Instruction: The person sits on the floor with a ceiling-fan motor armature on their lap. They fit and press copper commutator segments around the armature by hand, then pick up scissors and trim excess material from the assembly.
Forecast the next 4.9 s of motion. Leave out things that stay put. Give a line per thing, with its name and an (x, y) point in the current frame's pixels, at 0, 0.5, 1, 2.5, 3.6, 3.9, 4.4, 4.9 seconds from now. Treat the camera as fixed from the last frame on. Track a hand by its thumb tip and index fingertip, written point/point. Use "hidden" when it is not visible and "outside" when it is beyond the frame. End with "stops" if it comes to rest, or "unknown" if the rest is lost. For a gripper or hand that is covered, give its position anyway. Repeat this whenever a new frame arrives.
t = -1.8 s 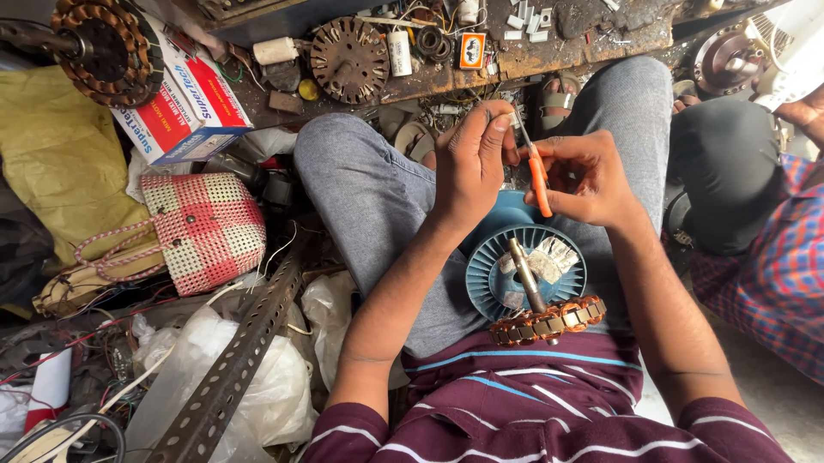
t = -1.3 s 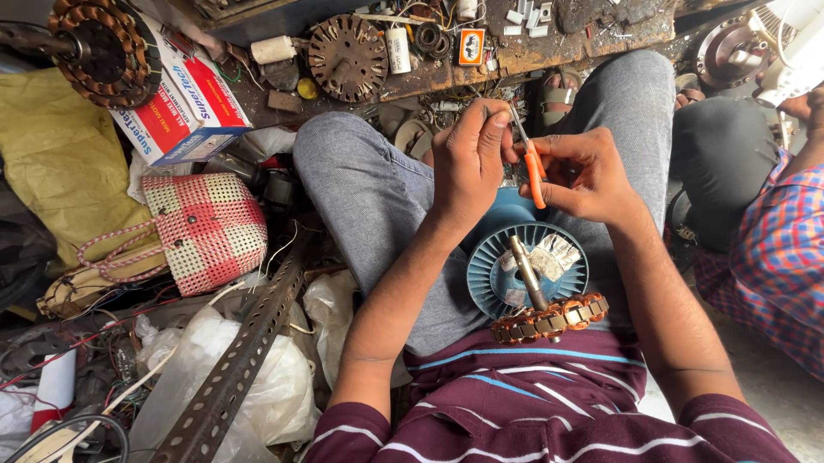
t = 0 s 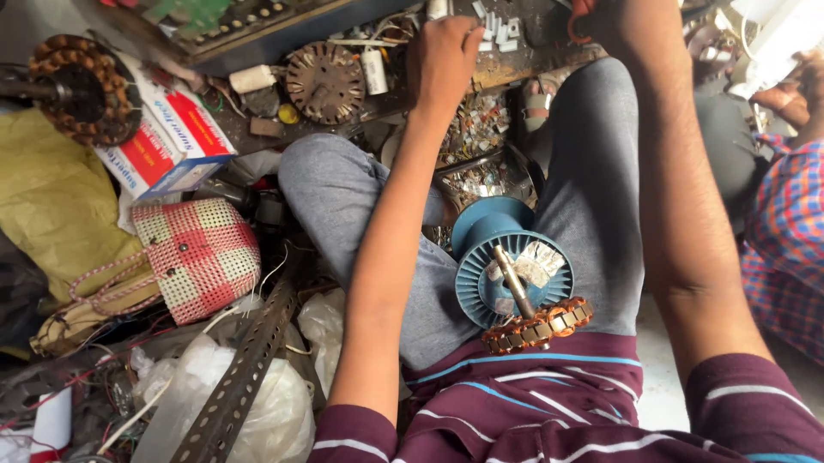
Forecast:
orange-handled scissors: (579, 15) (587, 26) (603, 45) hidden hidden hidden hidden hidden
copper-wound fan armature with shaft: (536, 324) (536, 324) (536, 324) (517, 321) (517, 313) (519, 314) (511, 319) (499, 310)
small white insulation piece: hidden hidden hidden (534, 335) (529, 331) (530, 331) (525, 335) (513, 334)
left hand: (483, 24)/(477, 26) (487, 13)/(481, 12) (553, 207)/(559, 113) (517, 342)/(515, 340) (525, 343)/(524, 336) (525, 344)/(525, 337) (519, 351)/(497, 303) (513, 334)/(465, 290)

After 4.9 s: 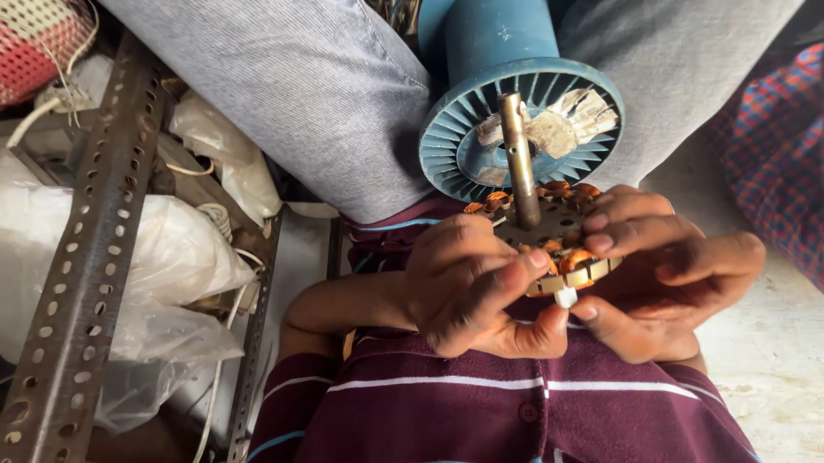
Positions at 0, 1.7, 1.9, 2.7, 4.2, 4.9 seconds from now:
copper-wound fan armature with shaft: (541, 237) (574, 299) (577, 289) (571, 303) (564, 298) (558, 295)
left hand: (568, 302)/(523, 252) (574, 336)/(564, 313) (566, 334)/(550, 283) (578, 433)/(558, 398) (555, 329)/(572, 305) (558, 325)/(570, 299)

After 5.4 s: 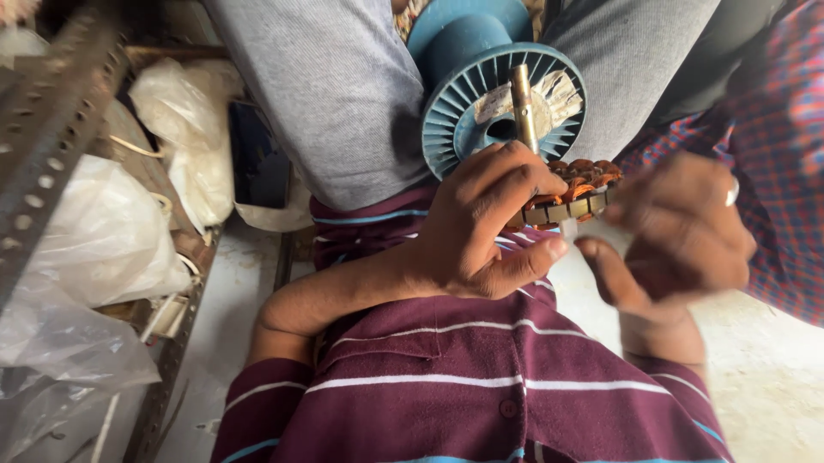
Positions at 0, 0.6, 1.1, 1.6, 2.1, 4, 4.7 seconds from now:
copper-wound fan armature with shaft: (548, 198) (543, 206) (548, 209) (568, 222) (571, 242) stops
left hand: (555, 235)/(556, 185) (563, 228)/(553, 186) (589, 230)/(584, 193) (638, 280)/(674, 236) (653, 343)/(640, 222) outside outside
right hand: (576, 225)/(604, 207) (581, 241)/(667, 208) (591, 238)/(656, 212) outside outside unknown

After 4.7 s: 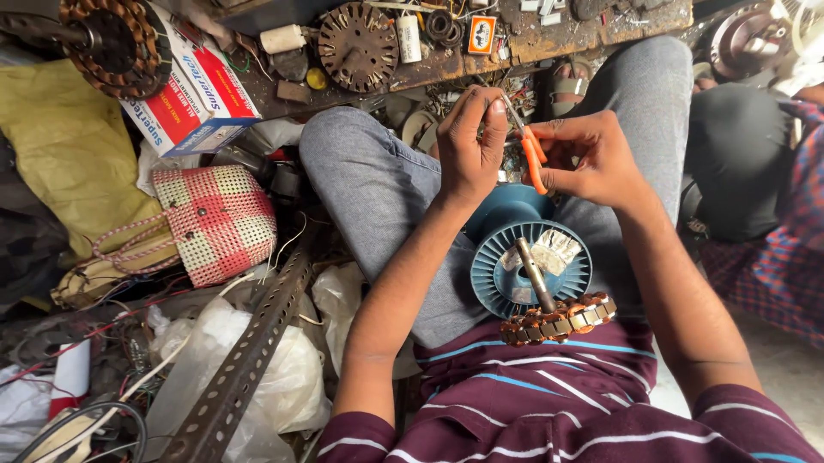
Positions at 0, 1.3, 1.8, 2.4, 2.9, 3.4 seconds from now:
orange-handled scissors: (529, 144) (533, 143) (536, 138) (545, 128) (532, 140) (531, 139)
right hand: (533, 175)/(524, 132) (535, 172)/(523, 135) (541, 159)/(530, 129) (544, 153)/(539, 124) (536, 166)/(529, 134) (534, 164)/(526, 129)

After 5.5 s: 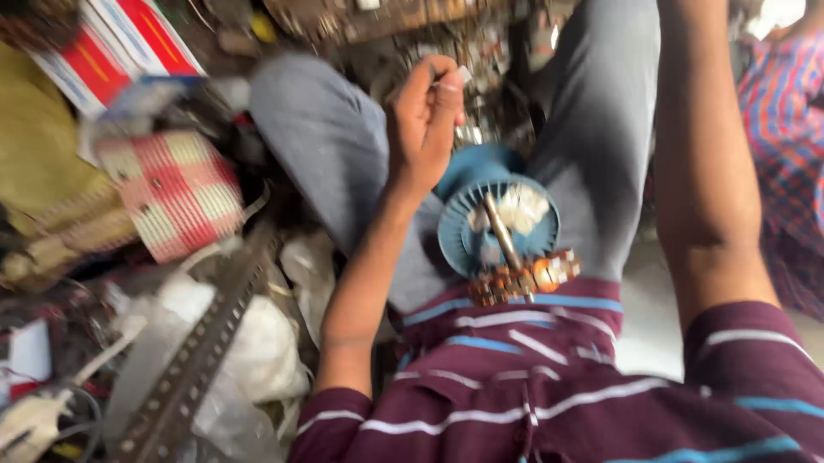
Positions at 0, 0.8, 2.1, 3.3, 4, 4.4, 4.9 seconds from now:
copper-wound fan armature with shaft: (521, 278) (505, 262) stops
small white insulation piece: (461, 75) (536, 277) (515, 276) stops
left hand: (455, 79)/(461, 85) (448, 271)/(463, 270) (491, 277)/(480, 259) (495, 280)/(482, 259) (498, 283)/(488, 257) stops
right hand: (602, 65)/(624, 36) (536, 262)/(551, 275) (519, 274)/(529, 279) (521, 273)/(531, 279) (512, 278)/(522, 275) (507, 277)/(518, 271) (505, 277)/(521, 270)

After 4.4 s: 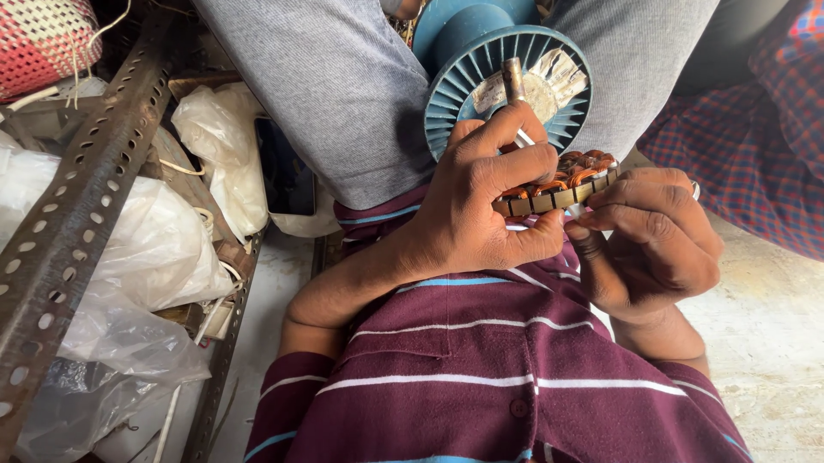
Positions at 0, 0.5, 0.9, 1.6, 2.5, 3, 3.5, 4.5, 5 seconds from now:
copper-wound fan armature with shaft: (546, 186) (546, 185) (546, 185) (547, 194) (538, 181) (538, 175) stops
small white insulation piece: (575, 210) (575, 209) (574, 209) (575, 218) (566, 191) hidden hidden hidden hidden
small white insulation piece: (524, 138) (522, 136) (522, 135) (518, 154) (551, 233) (570, 278) (569, 249) (567, 192) (569, 189)
left hand: (554, 224)/(551, 181) (551, 220)/(547, 185) (550, 219)/(546, 184) (573, 236)/(543, 190) (561, 192)/(536, 192) (587, 392)/(638, 334) (580, 380)/(577, 302) (543, 211)/(528, 164) (539, 189)/(539, 161)
right hand: (565, 215)/(589, 211) (563, 216)/(593, 211) (562, 216)/(589, 211) (589, 224)/(635, 186) (579, 213)/(656, 183) (558, 284)/(589, 257) (529, 255)/(543, 255) (574, 183)/(581, 191) (576, 182)/(582, 192)

